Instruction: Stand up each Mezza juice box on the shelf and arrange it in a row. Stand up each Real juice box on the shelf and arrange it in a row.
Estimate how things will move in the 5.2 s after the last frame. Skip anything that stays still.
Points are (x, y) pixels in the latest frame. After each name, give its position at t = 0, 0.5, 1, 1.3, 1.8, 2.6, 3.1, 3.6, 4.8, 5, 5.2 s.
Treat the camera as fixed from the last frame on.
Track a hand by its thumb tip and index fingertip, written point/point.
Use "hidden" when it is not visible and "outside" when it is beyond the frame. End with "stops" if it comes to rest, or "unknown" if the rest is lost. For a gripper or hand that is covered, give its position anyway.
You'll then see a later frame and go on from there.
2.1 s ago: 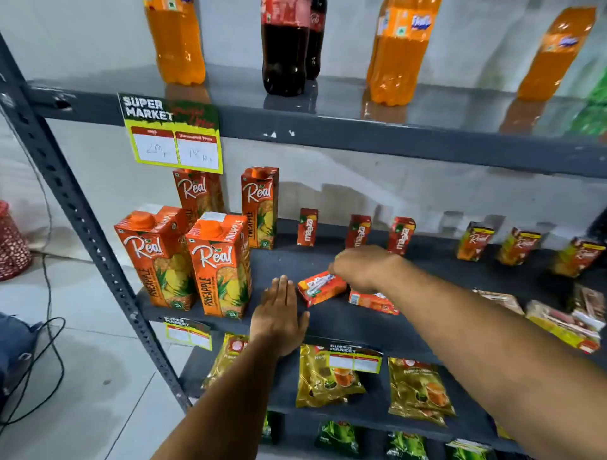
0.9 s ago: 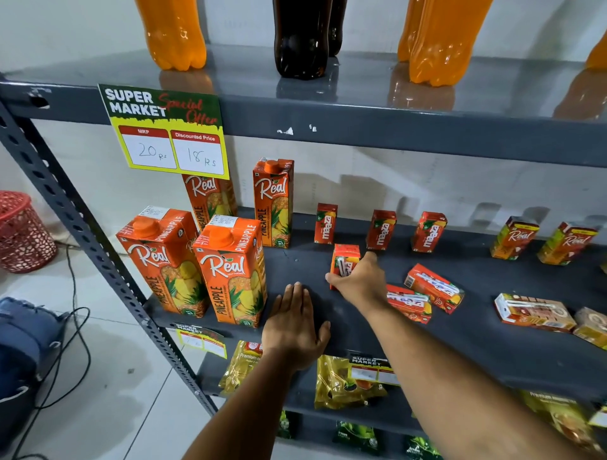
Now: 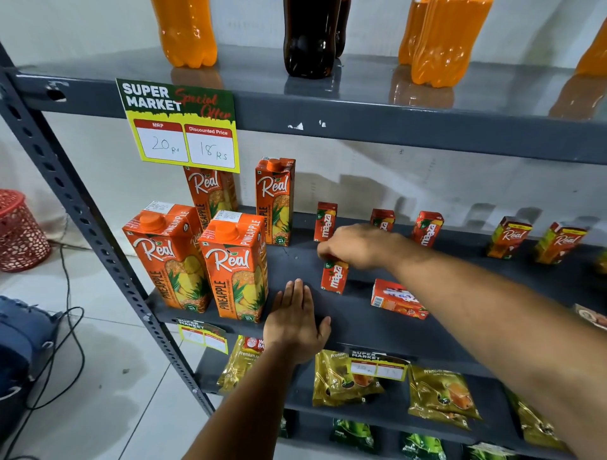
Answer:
small red Maaza juice box: (398, 299) (398, 299) (409, 291) (406, 286) (397, 286) (390, 281) stops
small red Maaza juice box: (434, 286) (434, 286) (434, 286) (434, 286) (434, 286) (434, 286) (442, 278) (459, 290) (446, 287) stops
left hand: (326, 315)/(302, 281) (327, 315)/(303, 282) (324, 315)/(300, 283) (325, 314)/(301, 282) (325, 314)/(301, 283) (325, 315)/(302, 283) (325, 314)/(301, 283) (325, 314)/(302, 283) (501, 355)/(477, 321) (535, 342)/(505, 307) (526, 340)/(485, 308)
right hand: (327, 262)/(335, 260) (407, 283)/(391, 255) (421, 299)/(410, 276) (412, 267)/(386, 265) (405, 274)/(382, 258) (440, 294)/(456, 275) (465, 277)/(443, 256) (473, 274)/(441, 262) outside outside outside

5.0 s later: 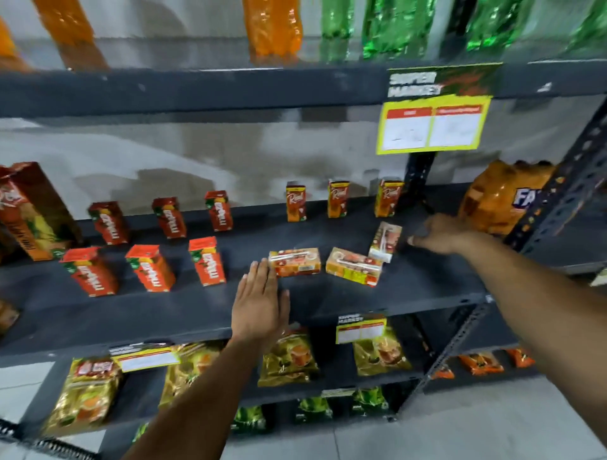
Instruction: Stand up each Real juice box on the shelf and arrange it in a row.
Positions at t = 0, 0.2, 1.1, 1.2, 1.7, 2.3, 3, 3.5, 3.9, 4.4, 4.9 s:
small orange Real juice box: (385, 242) (385, 242) (403, 245) (404, 246) (407, 245) stops
small orange Real juice box: (354, 267) (354, 267) (354, 267) (354, 267) (354, 267) (354, 267) (349, 266) (362, 250) (363, 251) (371, 255) (368, 250)
right hand: (404, 239)/(421, 235) (384, 231)/(406, 242) (413, 229)/(389, 225) (417, 229)/(390, 224) (422, 223)/(387, 223) (402, 231)/(417, 223) (362, 288)/(372, 269) (370, 229)/(359, 234) (370, 230)/(345, 230) (355, 238)/(370, 225) (344, 230)/(368, 217)

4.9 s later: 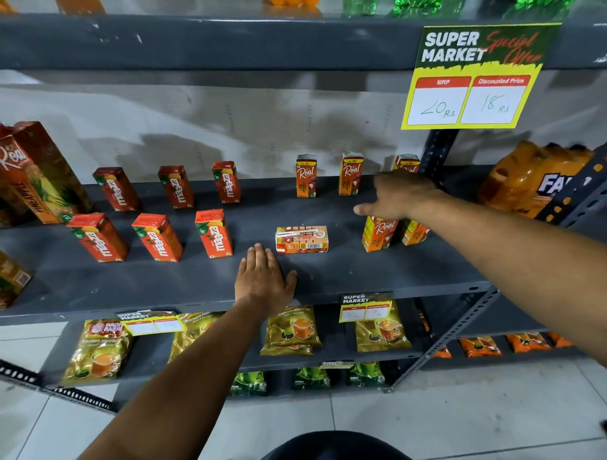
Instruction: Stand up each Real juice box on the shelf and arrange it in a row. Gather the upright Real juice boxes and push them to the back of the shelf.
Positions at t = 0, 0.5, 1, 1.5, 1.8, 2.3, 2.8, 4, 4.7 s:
small orange Real juice box: (415, 230) (415, 230) (415, 230) (415, 230) (415, 230) (415, 230) (415, 230) (405, 234) (411, 252)
small orange Real juice box: (378, 231) (381, 225) (381, 225) (381, 225) (381, 225) (381, 225) (381, 225) (378, 234) (382, 253)
small orange Real juice box: (302, 239) (296, 240) (311, 226) (311, 227) (316, 229) (314, 232) (311, 231) (349, 233) (353, 256)
left hand: (292, 270)/(266, 245) (284, 271)/(262, 246) (283, 272)/(262, 247) (284, 272)/(262, 247) (284, 272)/(262, 247) (284, 273)/(262, 248) (304, 257)/(276, 223) (364, 259)/(356, 234) (374, 280)/(358, 259)
right hand: (354, 209)/(381, 197) (310, 250)/(302, 230) (293, 243)/(321, 230) (291, 244)/(326, 234) (302, 246)/(322, 234) (316, 245)/(323, 240) (433, 250)/(446, 235) (383, 261)/(385, 236) (387, 283)/(387, 257)

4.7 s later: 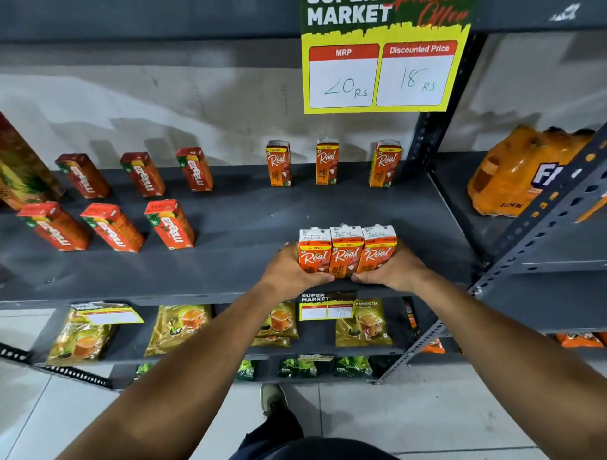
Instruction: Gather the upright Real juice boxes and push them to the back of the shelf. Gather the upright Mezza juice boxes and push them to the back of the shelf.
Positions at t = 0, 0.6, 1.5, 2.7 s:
small red Maaza juice box: (54, 227) (54, 227) (54, 227) (81, 259)
small red Maaza juice box: (113, 228) (113, 228) (113, 228) (109, 258)
small red Maaza juice box: (170, 224) (170, 224) (170, 224) (163, 256)
left hand: (335, 278)/(322, 255) (312, 297)/(269, 230) (52, 235)/(10, 206) (91, 283)/(95, 257)
right hand: (351, 282)/(355, 253) (386, 290)/(428, 231) (177, 250)/(194, 201) (124, 291)/(134, 265)

